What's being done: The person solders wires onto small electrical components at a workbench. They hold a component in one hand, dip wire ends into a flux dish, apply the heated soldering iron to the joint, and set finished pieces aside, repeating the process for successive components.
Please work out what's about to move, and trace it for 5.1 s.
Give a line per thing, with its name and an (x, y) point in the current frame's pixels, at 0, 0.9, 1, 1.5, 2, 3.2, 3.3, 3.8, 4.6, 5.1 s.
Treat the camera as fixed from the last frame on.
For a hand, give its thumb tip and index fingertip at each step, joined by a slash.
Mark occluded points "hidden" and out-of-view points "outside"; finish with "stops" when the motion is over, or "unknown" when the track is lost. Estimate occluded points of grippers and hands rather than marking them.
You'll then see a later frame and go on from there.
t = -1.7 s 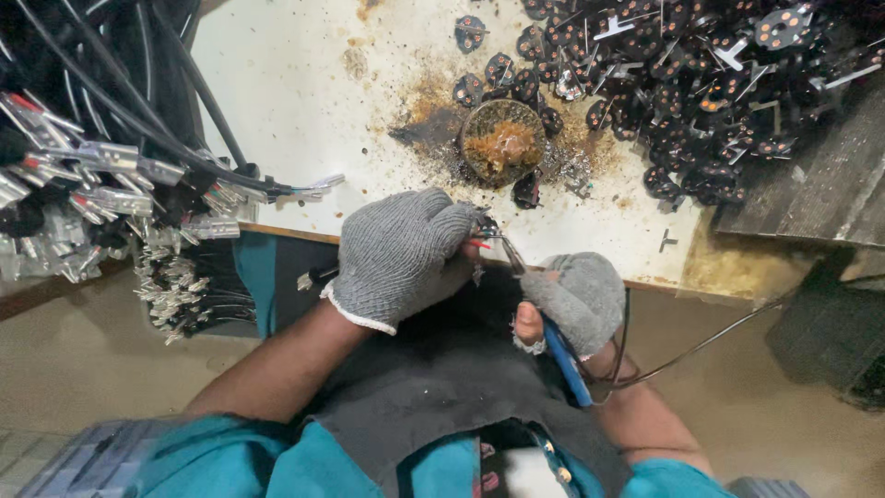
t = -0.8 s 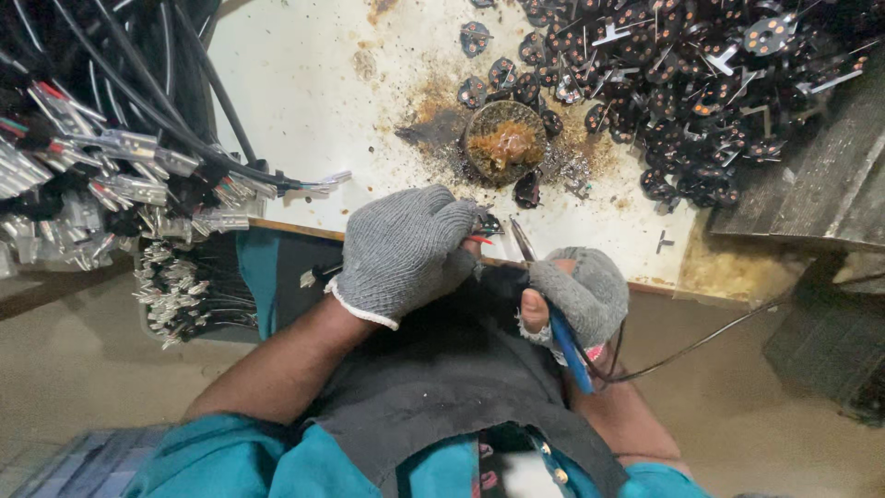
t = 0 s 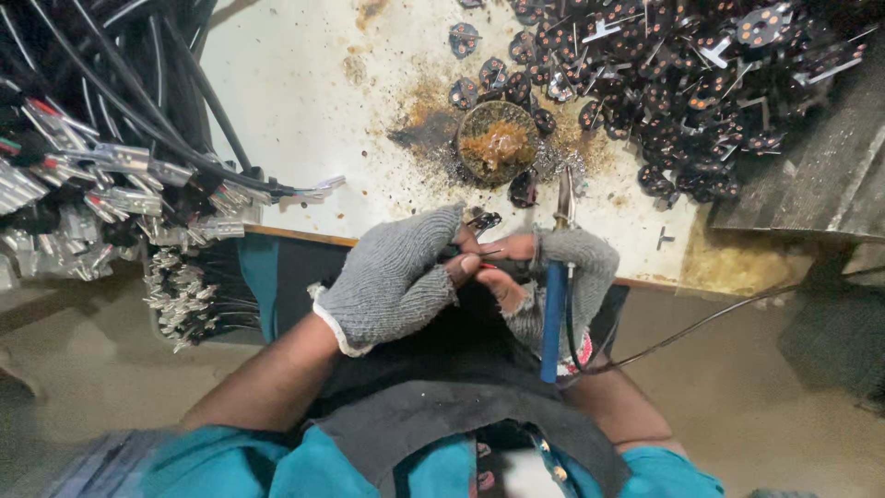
blue-handled soldering iron: (557, 277) (573, 279) (575, 278) (569, 276) (574, 284) (572, 267) (574, 273) (576, 285) (531, 262) (532, 265)
black cable with colored wires: (466, 250) (472, 249) (471, 249) (471, 259) (461, 259) (423, 166) (423, 216) (460, 287) (466, 234) (466, 232)
round black component: (485, 220) (481, 203) (481, 204) (476, 200) (452, 194) (424, 97) (430, 133) (498, 253) (473, 226) (474, 224)
left hand: (474, 263)/(469, 252) (478, 265)/(476, 252) (478, 266)/(475, 253) (473, 277)/(484, 257) (482, 262)/(463, 255) (462, 178)/(440, 176) (457, 222)/(435, 216) (475, 321)/(465, 310) (463, 248)/(447, 233) (465, 245)/(452, 232)
right hand: (483, 265)/(508, 246) (495, 260)/(505, 253) (498, 263)/(508, 257) (495, 262)/(518, 260) (505, 259)/(517, 252) (514, 234)/(519, 228) (507, 243)/(518, 226) (493, 265)/(515, 241) (484, 245)/(490, 222) (487, 251)/(493, 229)

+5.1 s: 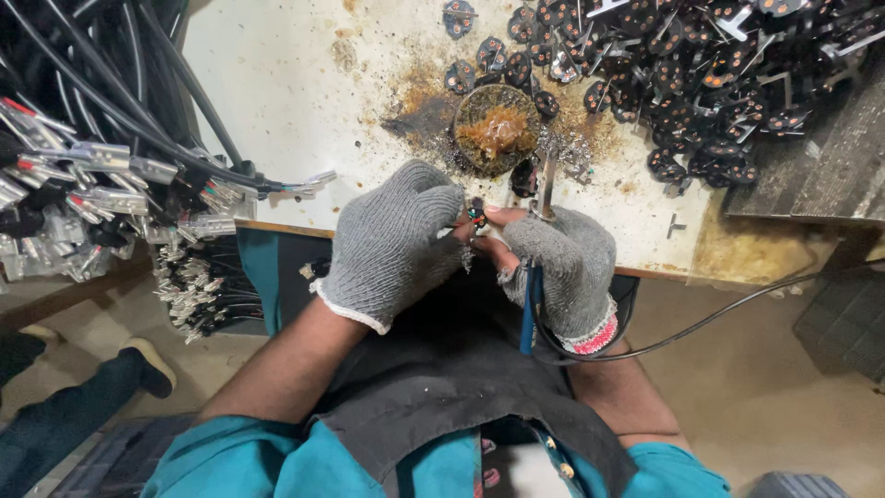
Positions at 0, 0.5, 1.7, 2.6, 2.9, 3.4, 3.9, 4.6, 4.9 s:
blue-handled soldering iron: (536, 255) (542, 314) (541, 313) (541, 313) (580, 278) (608, 227) (564, 311) (564, 292) (617, 262)
left hand: (467, 235)/(453, 222) (465, 242)/(456, 227) (472, 234)/(461, 222) (472, 244)/(470, 210) (471, 220)/(467, 210) stops
right hand: (490, 241)/(496, 218) (508, 291)/(513, 273) (510, 294)/(514, 273) (513, 296)/(514, 273) (544, 269)/(564, 239) (546, 195)/(587, 193) (526, 293)/(532, 262) (529, 283)/(546, 252) (572, 230)/(621, 212)

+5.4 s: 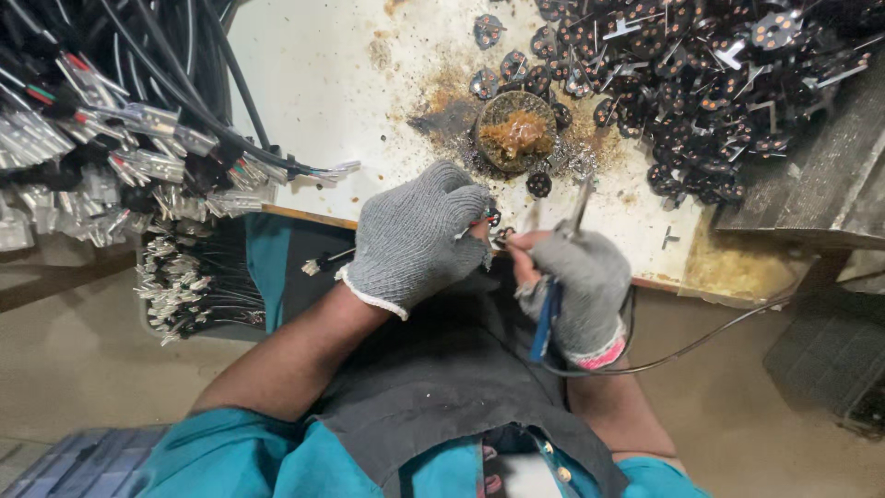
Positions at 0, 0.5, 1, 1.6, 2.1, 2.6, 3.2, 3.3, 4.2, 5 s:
blue-handled soldering iron: (560, 270) (572, 258) (547, 247) (588, 248) (576, 265) (578, 247) (603, 251) (587, 247) (557, 252) (588, 295)
black cable with colored wires: (481, 220) (480, 220) (466, 207) hidden hidden hidden hidden hidden hidden hidden
black cable with colored wires: (173, 102) (173, 102) (173, 102) (173, 102) (173, 102) (173, 102) (173, 102) (173, 102) (274, 254) (470, 283)
round black component: (503, 238) (515, 216) (519, 213) (524, 209) (500, 242) (498, 231) (495, 219) stops
left hand: (481, 224)/(480, 211) (479, 222)/(476, 209) (460, 252)/(469, 218) unknown
right hand: (520, 245)/(522, 239) (523, 218)/(533, 226) (503, 229)/(508, 223) (527, 208)/(575, 196) (516, 234)/(522, 239) (507, 245)/(550, 227) (541, 216)/(576, 213) (524, 216)/(555, 223) (490, 234)/(521, 232) (498, 287)/(502, 280)

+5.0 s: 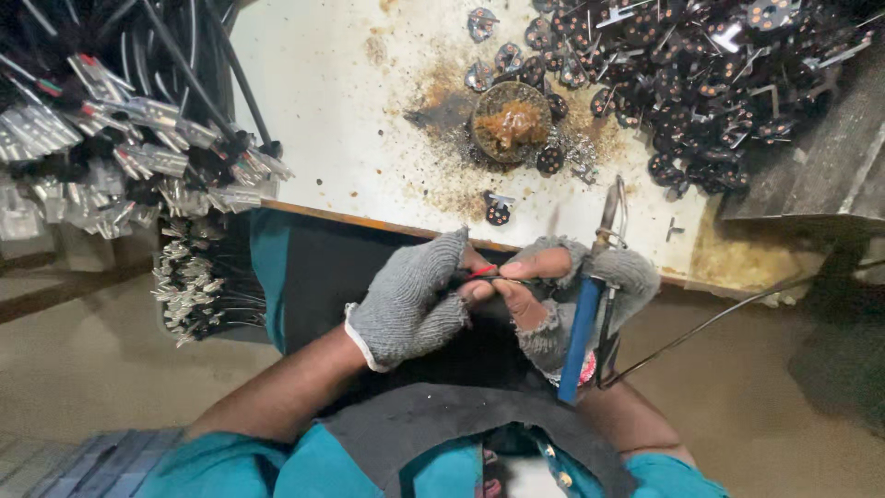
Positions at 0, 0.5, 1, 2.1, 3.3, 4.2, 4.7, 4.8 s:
blue-handled soldering iron: (592, 288) (592, 280) (577, 272) (553, 247) (556, 315) (555, 318) stops
black cable with colored wires: (470, 275) (464, 272) (467, 262) (441, 153) (474, 235) stops
left hand: (489, 292)/(487, 258) (482, 285)/(481, 273) (465, 280)/(475, 258) (476, 163)/(448, 153) (474, 248)/(466, 226) stops
right hand: (500, 281)/(505, 274) (513, 273)/(527, 259) (500, 262)/(506, 262) (500, 228)/(525, 219) (524, 292)/(526, 277) (527, 299)/(523, 281) stops

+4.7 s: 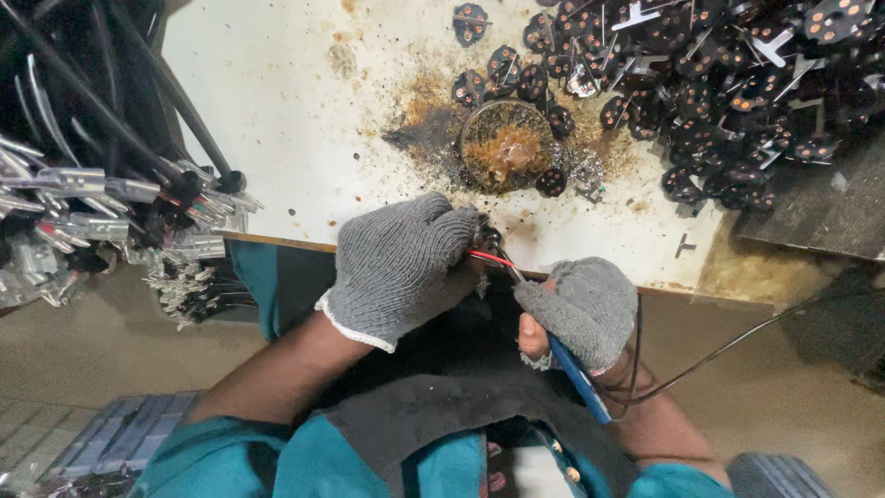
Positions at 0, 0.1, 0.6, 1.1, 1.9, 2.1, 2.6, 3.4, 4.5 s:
blue-handled soldering iron: (552, 336) (552, 335) (551, 332) (579, 272) (573, 274) (569, 282) (585, 282) (585, 280) (607, 273)
black cable with colored wires: (474, 252) (475, 252) (475, 249) (474, 240) (464, 257) (477, 262) (478, 256) (477, 262) (426, 161)
round black component: (488, 238) (489, 237) (489, 235) (489, 226) (495, 231) (491, 229) (488, 213) (491, 209) (429, 87)
left hand: (476, 265)/(464, 241) (477, 264)/(464, 240) (477, 263)/(464, 238) (478, 250)/(463, 233) (481, 288)/(474, 252) (472, 281)/(467, 269) (475, 270)/(461, 262) (476, 279)/(472, 266) (457, 172)/(434, 164)
right hand: (524, 310)/(519, 292) (524, 310)/(520, 291) (523, 310)/(525, 289) (521, 243)/(548, 231) (533, 257)/(520, 254) (558, 266)/(523, 261) (512, 255)/(519, 260) (508, 261)/(519, 263) (540, 229)/(562, 230)

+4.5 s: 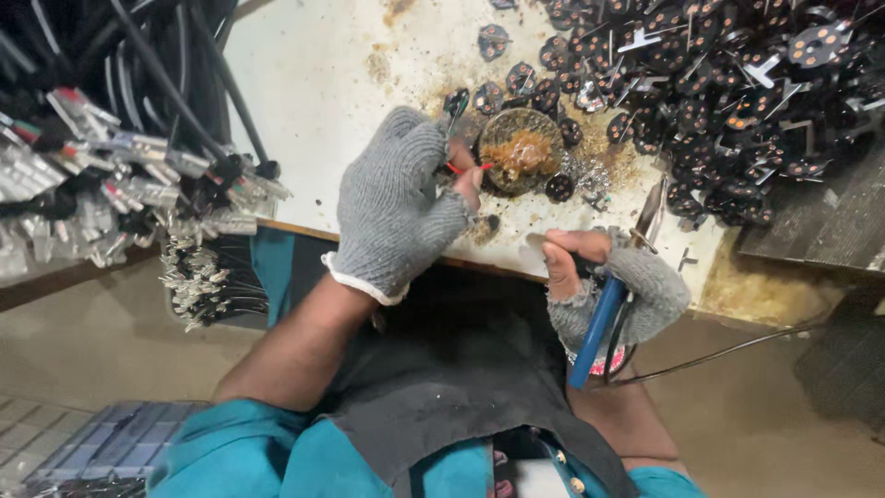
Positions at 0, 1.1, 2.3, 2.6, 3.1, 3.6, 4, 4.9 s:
blue-handled soldering iron: (615, 284) (602, 307) (544, 273) (561, 314) (534, 333) (542, 331) (535, 337) (601, 304)
black cable with colored wires: (449, 166) (471, 291) (479, 244) (480, 239) stops
round black component: (456, 102) (524, 260) (489, 233) stops
left hand: (477, 178)/(457, 169) (484, 321)/(471, 309) (472, 262)/(467, 247) (480, 241)/(471, 235) (483, 253)/(478, 232) (485, 252)/(483, 230) (484, 256)/(485, 228) (485, 240)/(483, 229)
right hand: (552, 239)/(572, 241) (510, 279)/(533, 253) (499, 252)/(502, 231) (505, 322)/(524, 259) (513, 314)/(509, 297) (517, 314)/(511, 293) (507, 324)/(513, 319) (550, 307)/(583, 263)

